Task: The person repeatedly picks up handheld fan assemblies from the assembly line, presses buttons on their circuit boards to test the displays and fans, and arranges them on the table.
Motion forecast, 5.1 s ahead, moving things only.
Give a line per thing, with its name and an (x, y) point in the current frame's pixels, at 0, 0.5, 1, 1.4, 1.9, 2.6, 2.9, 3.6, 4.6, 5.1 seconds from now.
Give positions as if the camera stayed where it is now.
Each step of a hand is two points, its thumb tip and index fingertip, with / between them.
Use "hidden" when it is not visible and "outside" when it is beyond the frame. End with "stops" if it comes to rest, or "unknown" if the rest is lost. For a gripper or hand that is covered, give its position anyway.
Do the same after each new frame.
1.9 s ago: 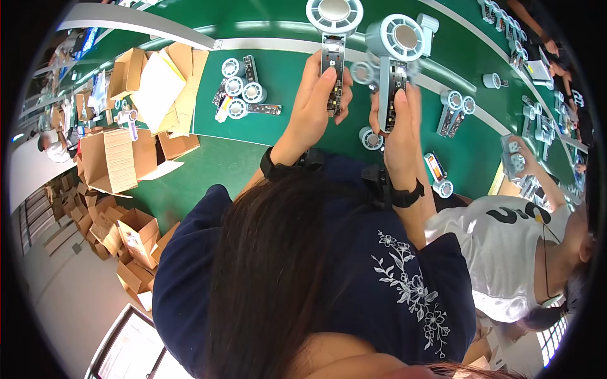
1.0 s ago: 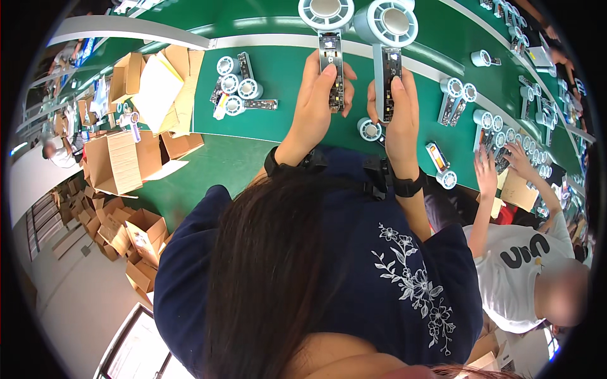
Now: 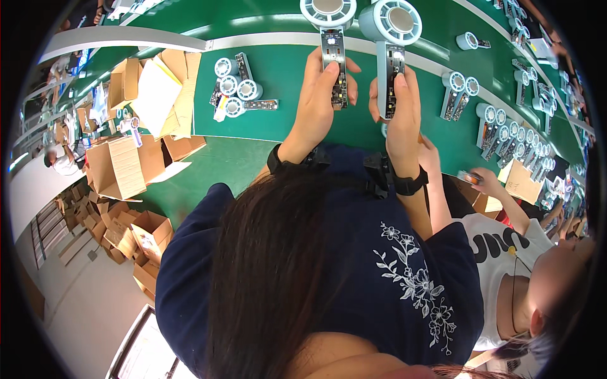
light blue handheld fan: (332, 43) (331, 38) (367, 42) (418, 64) (437, 91) (439, 97) stops
light blue handheld fan: (394, 55) (389, 53) (419, 68) (439, 87) (465, 128) (470, 115) stops
light blue handheld fan: hidden hidden hidden outside outside outside outside outside (368, 49) (384, 57)
light blue handheld fan: hidden hidden hidden hidden (422, 20) (422, 20) (422, 20) (390, 36) (416, 72) (422, 77)
left hand: (331, 64)/(341, 53) (324, 55)/(340, 56) (355, 49)/(367, 53) (407, 67)/(404, 74) (428, 96)/(424, 99) (413, 87)/(403, 92) (288, 1)/outside outside/(293, 0) (351, 60)/(363, 44) (369, 69)/(378, 63)
right hand: (399, 76)/(384, 66) (397, 74)/(381, 66) (424, 78)/(415, 76) (439, 94)/(432, 94) (466, 133)/(460, 132) (463, 120)/(470, 119) (438, 40)/(442, 26) (385, 39)/(389, 37) (426, 90)/(410, 75) (431, 96)/(416, 80)

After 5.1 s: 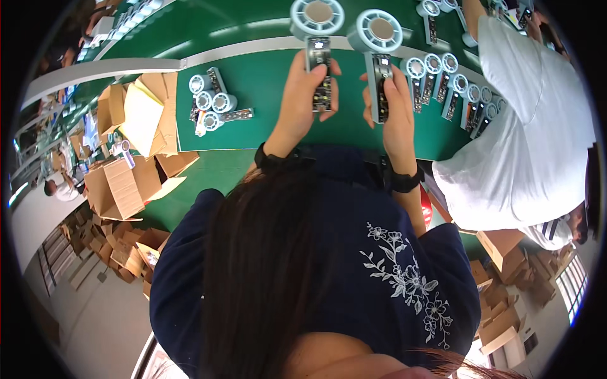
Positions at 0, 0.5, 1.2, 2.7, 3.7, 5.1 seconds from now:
light blue handheld fan: (319, 49) (307, 53) (307, 54) (306, 60) (375, 67) (377, 70)
light blue handheld fan: (378, 62) (369, 61) (375, 63) (367, 66) (469, 141) (395, 62)
left hand: (318, 64)/(329, 57) (314, 67)/(324, 50) (311, 70)/(322, 49) (305, 68)/(328, 49) (374, 67)/(381, 74) (364, 85)/(356, 87)
right hand: (391, 80)/(374, 67) (380, 81)/(365, 66) (384, 80)/(369, 66) (379, 79)/(362, 68) (467, 146)/(468, 140) (406, 69)/(402, 66)

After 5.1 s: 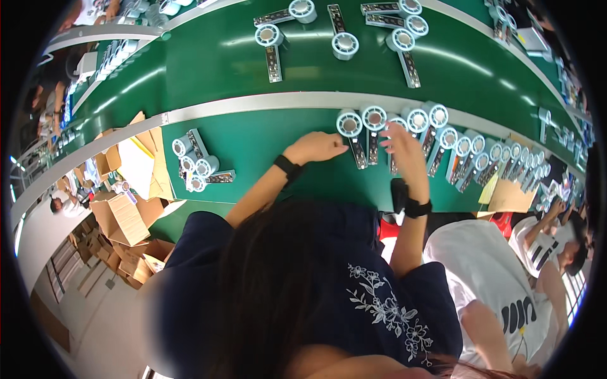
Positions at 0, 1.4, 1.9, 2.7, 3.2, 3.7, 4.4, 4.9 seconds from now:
pair of light blue handheld fans: hidden (248, 39) (228, 128) (229, 155) stops
light blue handheld fan: (288, 14) (305, 66) (274, 142) (277, 142) (251, 139) (256, 173) (238, 190) (246, 192)
light blue handheld fan: (406, 55) (406, 55) (406, 55) (318, 90) (336, 176) (321, 186) (302, 181) (301, 193)
left hand: (345, 143)/(338, 142) (252, 60)/(251, 48) (244, 142)/(234, 134) (279, 160)/(268, 145) (257, 155)/(277, 144) (254, 186)/(272, 169) (247, 200)/(256, 176) (251, 207)/(263, 187)
right hand: (388, 135)/(386, 126) (322, 87)/(316, 67) (279, 143)/(271, 141) (312, 105)/(316, 110) (349, 196)/(335, 183) (324, 213)/(308, 201) (304, 213)/(290, 204) (307, 218)/(294, 209)

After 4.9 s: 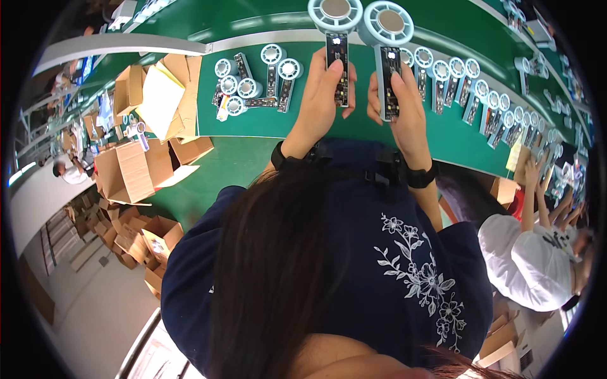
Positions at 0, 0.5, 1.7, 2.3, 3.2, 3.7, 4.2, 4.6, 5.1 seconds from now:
light blue handheld fan: (337, 44) (345, 48) (338, 49) (343, 52) (373, 54) (371, 46) (361, 54) (365, 81) (392, 80)
light blue handheld fan: (389, 55) (399, 62) (391, 64) (391, 70) (413, 76) (416, 71) (473, 118) (477, 133) (476, 125)
left hand: (337, 62)/(347, 54) (342, 63)/(356, 51) (336, 54)/(353, 56) (341, 57)/(354, 59) (371, 60)/(377, 64) (372, 55)/(376, 57) (369, 63)/(367, 61) (379, 92)/(368, 86) (402, 41)/(397, 45)
right hand: (397, 75)/(379, 74) (401, 84)/(387, 67) (395, 74)/(381, 70) (395, 81)/(385, 74) (413, 90)/(402, 87) (418, 85)/(407, 84) (463, 125)/(459, 125) (466, 137)/(464, 139) (480, 117)/(483, 118)

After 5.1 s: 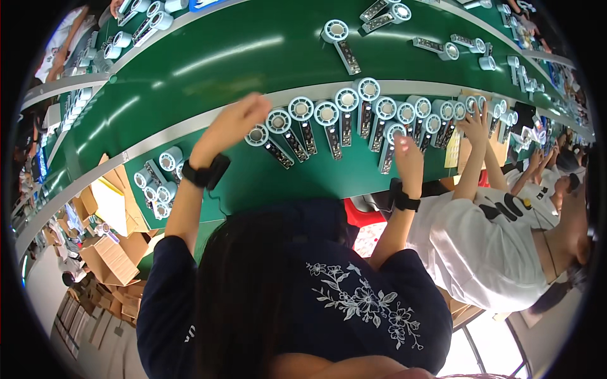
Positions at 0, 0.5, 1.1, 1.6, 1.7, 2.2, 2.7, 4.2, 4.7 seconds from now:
light blue handheld fan: (341, 45) (329, 42) (275, 41) (275, 54) (266, 56) (212, 120) (163, 194) (167, 243) (169, 241)
light blue handheld fan: (438, 48) (432, 48) (414, 42) (331, 53) (326, 45) (266, 91) (225, 175) (219, 223) (216, 232)
left hand: (266, 110)/(269, 110) (350, 54)/(321, 53) (271, 63)/(275, 72) (273, 84)/(284, 84) (266, 89)/(277, 86) (232, 134)/(244, 117) (198, 177)/(206, 149) (191, 217)/(197, 182) (193, 216)/(198, 182)
right hand: (396, 135)/(403, 132) (421, 45)/(419, 48) (406, 46)/(404, 42) (347, 69)/(325, 69) (339, 69)/(320, 71) (289, 111)/(276, 103) (257, 177)/(243, 162) (246, 220)/(233, 199) (246, 223)/(235, 218)

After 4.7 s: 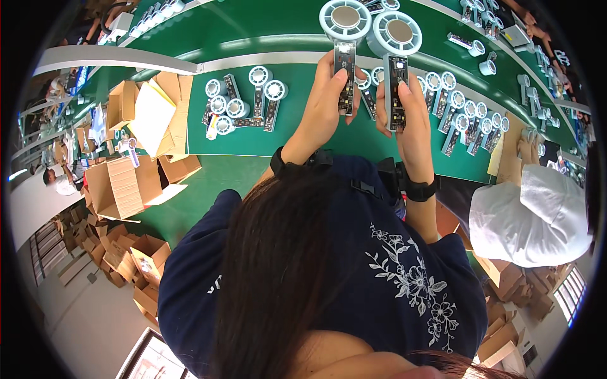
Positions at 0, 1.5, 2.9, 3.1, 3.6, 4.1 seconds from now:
light blue handheld fan: (344, 51) (338, 55) (326, 78) (328, 85) (333, 99) (341, 98)
light blue handheld fan: (396, 63) (383, 66) (462, 158) (459, 151) (449, 143) (430, 138)
left hand: (341, 70)/(349, 55) (336, 71)/(345, 61) (324, 81)/(326, 85) (327, 87)/(328, 89) (336, 101)/(334, 102) (345, 108)/(341, 111)
right hand: (405, 83)/(384, 86) (393, 86)/(379, 78) (464, 160)/(456, 156) (474, 148)/(467, 144) (446, 151)/(439, 152) (427, 144)/(424, 141)

